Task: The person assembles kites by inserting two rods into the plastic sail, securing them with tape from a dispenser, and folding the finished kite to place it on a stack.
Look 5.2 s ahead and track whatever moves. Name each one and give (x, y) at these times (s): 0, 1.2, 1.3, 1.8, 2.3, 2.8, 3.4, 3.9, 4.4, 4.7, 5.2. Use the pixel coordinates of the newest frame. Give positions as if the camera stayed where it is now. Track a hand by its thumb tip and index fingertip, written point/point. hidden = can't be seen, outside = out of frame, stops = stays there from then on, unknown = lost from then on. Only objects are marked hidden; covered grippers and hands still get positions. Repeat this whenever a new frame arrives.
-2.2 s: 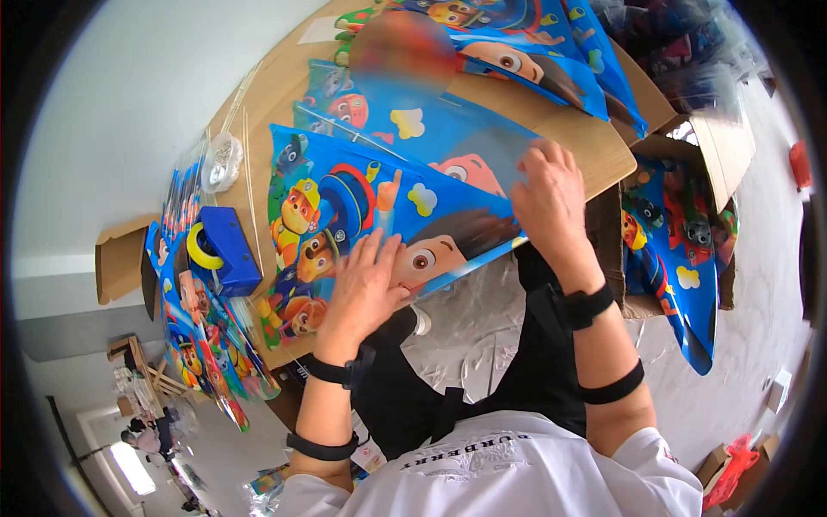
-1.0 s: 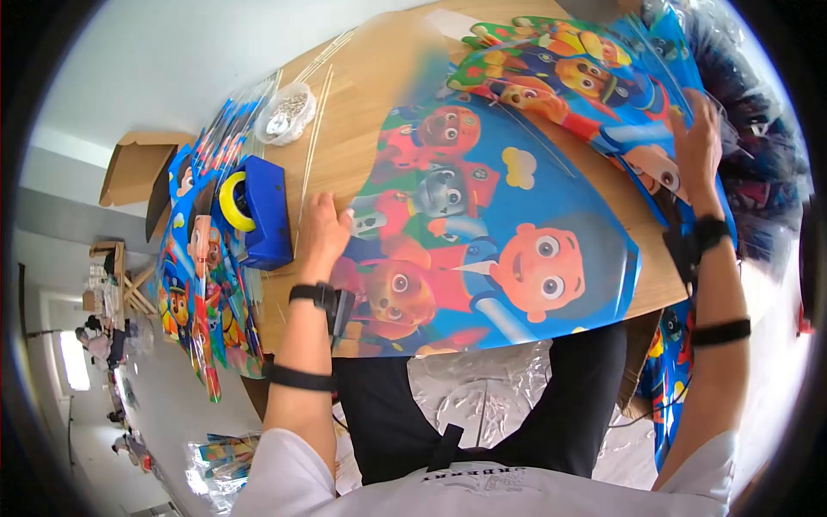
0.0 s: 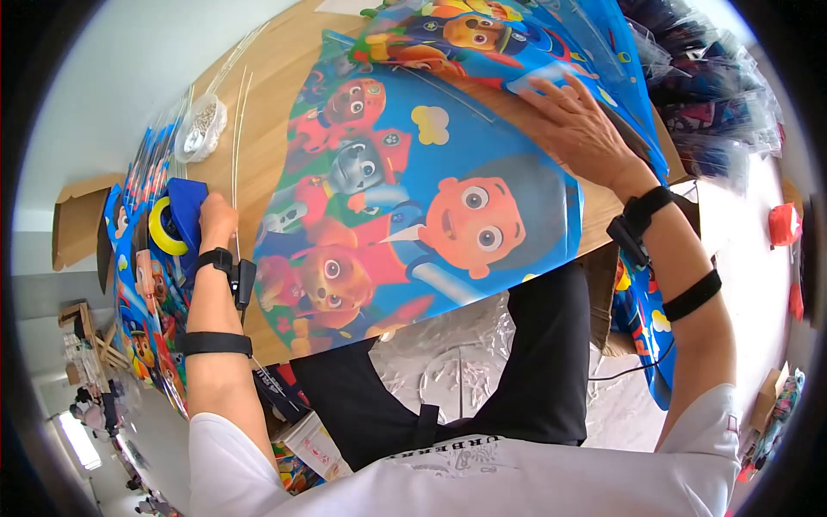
thin white kite rod: (236, 149) (382, 203) (422, 227) (401, 252) (400, 251) (457, 234) (476, 226) (474, 226) (471, 227) (472, 227) (433, 240)
left hand: (230, 207)/(227, 206) (299, 276)/(296, 271) (315, 290)/(312, 286) (300, 299)/(301, 294) (295, 297)/(296, 290) (345, 276)/(346, 268) (363, 269)/(362, 265) (362, 269)/(360, 263) (358, 268)/(361, 262) (359, 270)/(362, 262) (321, 297)/(318, 290)
right hand: (549, 134)/(528, 112) (562, 246)/(573, 218) (555, 251)/(560, 226) (468, 231)/(463, 221) (459, 234)/(457, 229) (461, 235)/(462, 230) (466, 231)/(465, 227) (466, 234)/(467, 230) (460, 234)/(463, 227) (463, 235)/(463, 229) (456, 237)/(454, 231)

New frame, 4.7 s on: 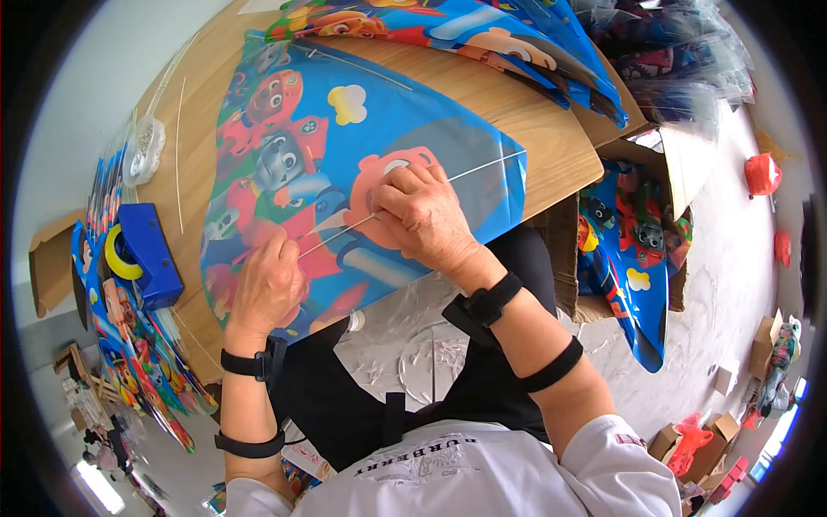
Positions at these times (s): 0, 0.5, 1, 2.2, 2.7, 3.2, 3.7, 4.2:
thin white kite rod: (401, 204) (372, 215) (362, 217) stops
thin white kite rod: (194, 336) (194, 336) (208, 352) (243, 385) (250, 394) (260, 407) (205, 320) (206, 333)
long strip of clear tape: hidden hidden hidden (137, 313) (132, 350) (247, 427) (225, 407) (228, 407)
left hand: (290, 266)/(289, 257) (256, 299)/(250, 293) (236, 393)/(227, 397) (131, 315)/(137, 312) (143, 358)/(150, 363) (316, 497)/(317, 499) (311, 491)/(311, 492) (320, 485)/(319, 485)
right hand: (386, 214)/(384, 207) (378, 217)/(374, 212) (382, 215)/(374, 203) (242, 418)/(249, 426) (240, 421)/(247, 427) (244, 427)/(251, 433) (165, 313)/(173, 316) (156, 318)/(159, 319)

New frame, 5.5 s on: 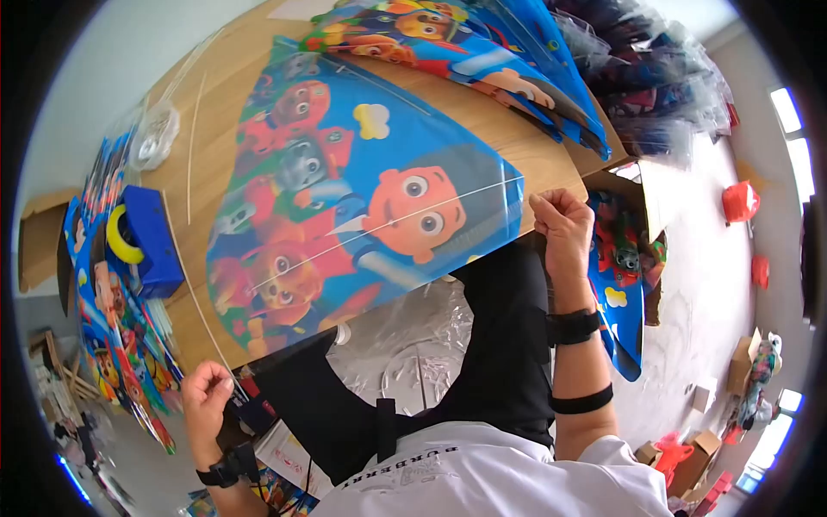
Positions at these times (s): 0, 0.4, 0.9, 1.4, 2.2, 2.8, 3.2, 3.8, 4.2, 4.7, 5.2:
long strip of clear tape: (375, 295) (389, 231) (381, 226) (361, 237) (383, 228) (374, 228) (370, 231) stops
left hand: (228, 380)/(223, 385) (229, 305)/(223, 307) (235, 296)/(232, 296) (240, 292)/(238, 287) (243, 291)/(239, 284) (244, 288)/(240, 284) (250, 288)/(248, 291) (250, 282)/(249, 288) (245, 277)/(244, 283) (250, 277)/(244, 281) (237, 285)/(225, 283)
right hand: (534, 192)/(537, 201) (530, 177)/(538, 183) (535, 173)/(541, 175) (534, 168)/(538, 173) (527, 173)/(537, 179) stops

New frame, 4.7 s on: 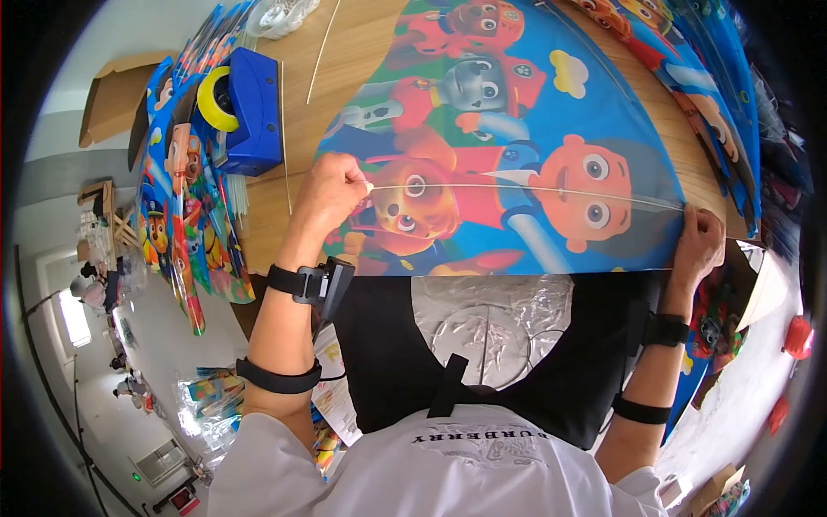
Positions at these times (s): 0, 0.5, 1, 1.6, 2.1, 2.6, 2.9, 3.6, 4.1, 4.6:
blue cartoon-print kite: (491, 176) (491, 176) (491, 176) (491, 176) (518, 145) (512, 146) (519, 163) (535, 197) (534, 176) (533, 181)
thin white kite rod: (532, 190) (532, 190) (532, 190) (532, 190) (607, 182) (603, 182) (596, 165) (596, 153) (594, 167) (590, 170)
long strip of clear tape: (532, 190) (528, 188) (546, 190) (575, 193) hidden hidden hidden hidden hidden hidden
left hand: (367, 185)/(359, 187) (346, 187)/(333, 181) (482, 246)/(458, 166) (672, 254)/(689, 197) (697, 212)/(700, 205) (697, 218)/(696, 209) (713, 214)/(711, 208) (726, 199)/(721, 193) (718, 209)/(716, 203) (717, 214)/(716, 204)
right hand: (691, 206)/(696, 219) (691, 204)/(696, 217) (689, 206)/(694, 217) (694, 215)/(697, 221) (704, 219)/(711, 221) (706, 221)/(712, 219) (689, 236)/(683, 235) (728, 256)/(737, 256) (720, 228)/(732, 221) (719, 216)/(713, 214)

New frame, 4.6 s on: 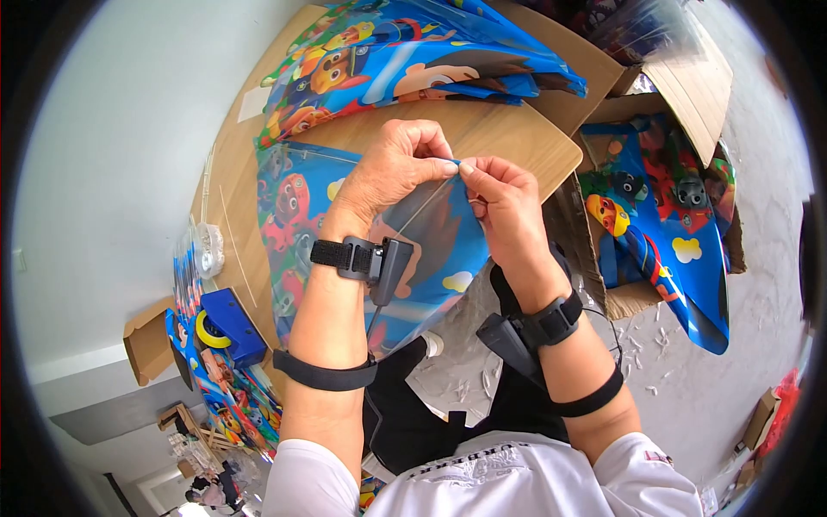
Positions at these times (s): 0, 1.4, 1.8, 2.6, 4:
blue cartoon-print kite: (381, 265) (348, 249) (342, 275) (340, 253) (346, 231)
thin white kite rod: (411, 220) hidden (372, 320) hidden hidden
left hand: (457, 168)/(446, 164) (384, 333)/(375, 312) (284, 412)/(301, 404) (280, 240)/(269, 219) (240, 372)/(241, 376)
right hand: (463, 164)/(459, 170) (429, 251)/(414, 265) (464, 262)/(430, 214) (445, 190)/(445, 194) (470, 174)/(472, 178)

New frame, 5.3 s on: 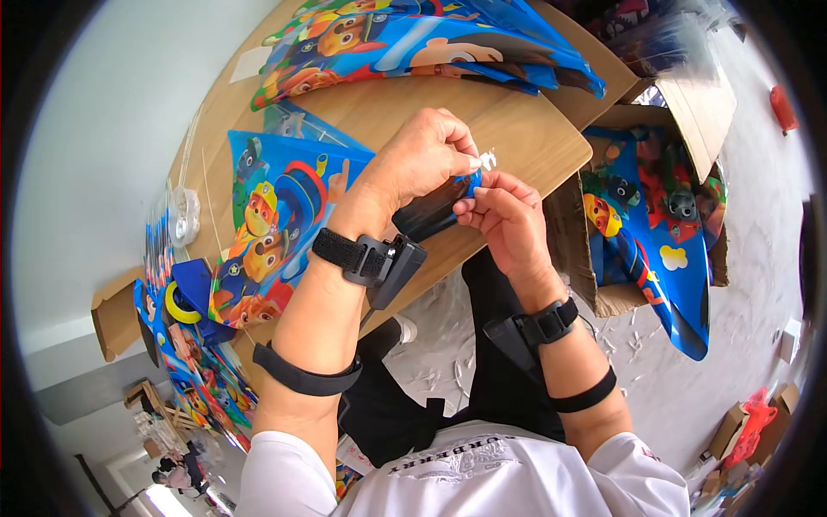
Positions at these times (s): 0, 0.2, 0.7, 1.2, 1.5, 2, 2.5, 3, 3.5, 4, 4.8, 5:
blue cartoon-print kite: (310, 207) (311, 205) (300, 208) (325, 230) (338, 269) (331, 296) (356, 262) (359, 252) (362, 253) (356, 251) (361, 269) (353, 250)
thin white kite rod: hidden hidden hidden hidden hidden (476, 302) (483, 271) (487, 264) (496, 259) (495, 258) hidden hidden
small piece of clear tape: (487, 160) (480, 176) (475, 180) hidden hidden hidden (536, 238) (535, 229) (534, 231) (521, 238) hidden hidden
left hand: (474, 166)/(469, 163) (475, 171)/(469, 165) (475, 187)/(464, 176) (417, 239)/(406, 222) (465, 265)/(460, 266) (508, 256)/(513, 205) (515, 265)/(511, 254) (516, 255)/(506, 240) (513, 251)/(507, 239) (512, 240)/(507, 238) (305, 321)/(298, 316) (258, 302)/(265, 294)
right hand: (483, 182)/(472, 182) (477, 181)/(472, 185) (472, 188)/(470, 196) (479, 188)/(474, 187) (527, 215)/(502, 234) (502, 286)/(486, 278) (533, 265)/(518, 258) (536, 227)/(520, 231) (537, 232)/(527, 245) (524, 239)/(526, 242) (568, 221)/(557, 219) (577, 165)/(553, 168)

